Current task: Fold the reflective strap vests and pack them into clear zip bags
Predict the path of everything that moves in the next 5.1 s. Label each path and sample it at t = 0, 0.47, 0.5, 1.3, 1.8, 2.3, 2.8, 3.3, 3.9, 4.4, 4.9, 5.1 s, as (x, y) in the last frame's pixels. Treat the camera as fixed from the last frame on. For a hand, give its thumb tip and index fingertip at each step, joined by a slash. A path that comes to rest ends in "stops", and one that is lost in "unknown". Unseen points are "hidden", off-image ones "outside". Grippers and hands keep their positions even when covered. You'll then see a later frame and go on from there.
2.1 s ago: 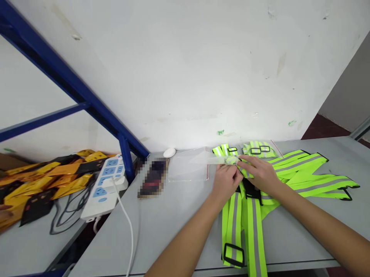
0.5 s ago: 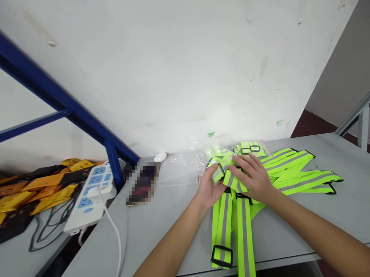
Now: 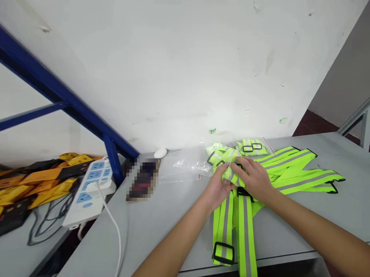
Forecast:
folded neon reflective strap vest: (227, 164) (227, 165) (226, 165) (228, 167) (235, 164) (232, 161) (231, 162) (228, 160) (231, 165) (235, 166) (236, 165) (233, 168)
clear zip bag with red seal: (203, 160) (206, 158) (207, 158) (218, 158) (229, 159) (229, 158) (228, 159) (226, 156) (229, 162) (233, 165) (236, 164) (233, 168)
left hand: (229, 163)/(233, 162) (227, 165)/(232, 163) (227, 165)/(232, 164) (234, 166)/(241, 166) (240, 174)/(235, 183) (235, 176)/(231, 188) (233, 183)/(238, 171) (223, 173)/(231, 174) (231, 186)/(233, 174) (231, 177)/(231, 175) (231, 180)/(235, 178) (230, 182)/(236, 178)
right hand: (243, 169)/(232, 164) (240, 170)/(228, 167) (240, 170)/(228, 167) (241, 176)/(230, 165) (242, 171)/(240, 168) (238, 169)/(233, 162) (242, 176)/(245, 179) (239, 182)/(240, 187) (246, 172)/(251, 179) (253, 171)/(259, 181) (244, 174)/(247, 169) (242, 173)/(246, 167)

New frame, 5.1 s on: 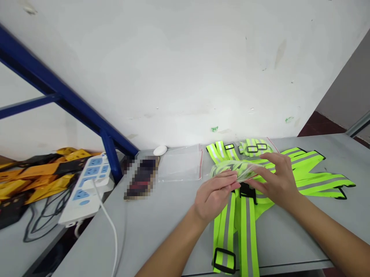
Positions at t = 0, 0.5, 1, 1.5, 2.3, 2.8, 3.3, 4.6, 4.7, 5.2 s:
folded neon reflective strap vest: (237, 170) (241, 178) (234, 180) (224, 181) (229, 181) (235, 185) (240, 188) (234, 191) stops
clear zip bag with red seal: (237, 170) (241, 178) (234, 177) (223, 177) (227, 177) (234, 181) (240, 186) (235, 186) stops
left hand: (234, 185)/(241, 183) (228, 190)/(232, 196) (236, 177)/(226, 158) (223, 162)/(225, 159) (226, 165)/(228, 161) (232, 167)/(233, 165) (235, 172)/(235, 168) (225, 164)/(229, 166) (222, 162)/(225, 165) (214, 158)/(223, 162)
right hand: (247, 176)/(251, 170) (253, 183)/(255, 178) (252, 172)/(252, 173) (242, 162)/(243, 163) (243, 167)/(246, 168) (243, 169)/(250, 176) (240, 175)/(244, 174) (248, 170)/(257, 179) stops

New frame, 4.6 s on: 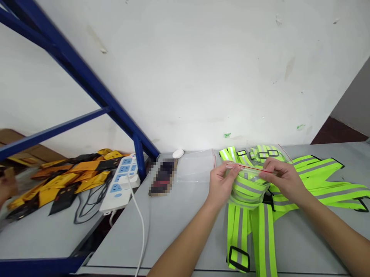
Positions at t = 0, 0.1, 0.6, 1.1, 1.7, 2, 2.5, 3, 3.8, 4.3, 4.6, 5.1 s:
folded neon reflective strap vest: (247, 189) (247, 188) (246, 187) (255, 179) (249, 187) (250, 187) (244, 185) (265, 144) (270, 146) stops
clear zip bag with red seal: (247, 185) (247, 185) (246, 184) (256, 177) (249, 185) (250, 186) (244, 184) (266, 144) (271, 146) stops
neon reflective strap vest with black buckle: (268, 205) (268, 205) (268, 205) (268, 205) (268, 205) (268, 205) (268, 205) (268, 205) (268, 205) (273, 210) (275, 203) (275, 194)
left hand: (239, 166)/(242, 168) (236, 164)/(238, 167) (228, 160)/(236, 164) (259, 188)/(255, 165) (261, 203)/(245, 169) (260, 201)/(248, 169) (242, 192)/(246, 167) (253, 197)/(256, 177) (253, 191)/(252, 174) (250, 221)/(273, 215) (263, 237)/(274, 240) (260, 184)/(259, 184)
right hand: (259, 172)/(268, 181) (260, 172)/(268, 181) (260, 172)/(267, 180) (265, 170)/(268, 175) (245, 182)/(245, 167) (248, 183)/(245, 166) (249, 195)/(239, 175) (277, 150)/(265, 137) (264, 192)/(255, 175) (264, 200)/(252, 192) (263, 193)/(251, 187) (273, 180)/(261, 178)

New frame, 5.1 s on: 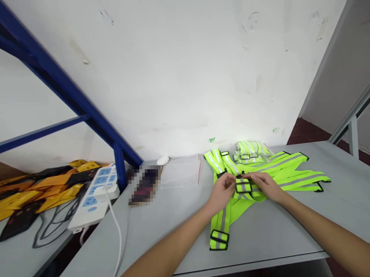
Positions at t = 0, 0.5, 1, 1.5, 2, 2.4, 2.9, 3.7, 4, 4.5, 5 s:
neon reflective strap vest with black buckle: (249, 189) (241, 181) (243, 181) (245, 179) (237, 182) (241, 182) (241, 181) (238, 180) (236, 178) (238, 180) (239, 179)
left hand: (240, 183)/(240, 184) (241, 187)/(239, 175) (242, 191)/(236, 170) (240, 190)/(230, 196) (241, 194)/(231, 196) (245, 206)/(240, 197) (243, 201)/(240, 204) (234, 188)/(234, 176) (233, 190)/(237, 179) (225, 189)/(236, 176) (229, 189)/(237, 175)
right hand: (251, 178)/(242, 179) (244, 179)/(244, 180) (246, 188)/(246, 187) (249, 181)/(251, 189) (246, 183)/(251, 188) (247, 182)/(254, 186) (245, 179)/(245, 187) (240, 183)/(238, 175) (240, 197)/(234, 184) (242, 197)/(235, 192) (245, 192)/(236, 195)

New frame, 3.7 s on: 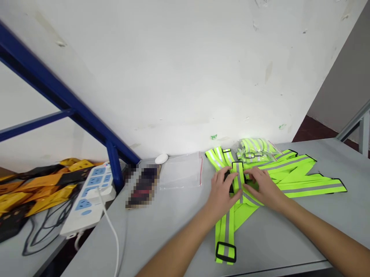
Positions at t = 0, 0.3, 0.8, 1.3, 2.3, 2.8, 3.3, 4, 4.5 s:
neon reflective strap vest with black buckle: (249, 187) (248, 186) (249, 186) (250, 185) (252, 187) (252, 188) (258, 191) (256, 189) (253, 186)
left hand: (239, 190)/(239, 176) (238, 191)/(243, 179) (229, 190)/(241, 176) (233, 189)/(242, 175) (231, 176)/(235, 183) (233, 179)/(240, 171) (250, 211)/(252, 192) (231, 196)/(248, 183) (230, 194)/(245, 178)
right hand: (245, 184)/(243, 176) (246, 200)/(240, 185) (248, 199)/(240, 194) (252, 194)/(243, 197) (254, 208)/(245, 206) (251, 207)/(238, 207) (253, 194)/(251, 182) (253, 191)/(248, 188) (249, 197)/(242, 194)

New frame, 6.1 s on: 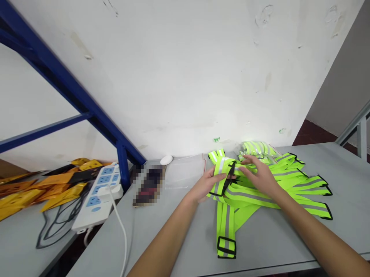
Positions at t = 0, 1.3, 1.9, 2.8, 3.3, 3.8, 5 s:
neon reflective strap vest with black buckle: (251, 185) (250, 177) (251, 171) (251, 176) (252, 176) (251, 176) (249, 175)
left hand: (227, 173)/(230, 167) (216, 164)/(218, 163) (221, 167)/(228, 165) (223, 175)/(225, 174) (224, 175)/(224, 173) (224, 174)/(223, 174) (226, 176)/(225, 172)
right hand: (241, 169)/(242, 157) (226, 206)/(225, 183) (263, 172)/(249, 159) (307, 182)/(290, 173) (311, 181)/(305, 180) (300, 190)/(301, 173) (292, 163)/(298, 168)

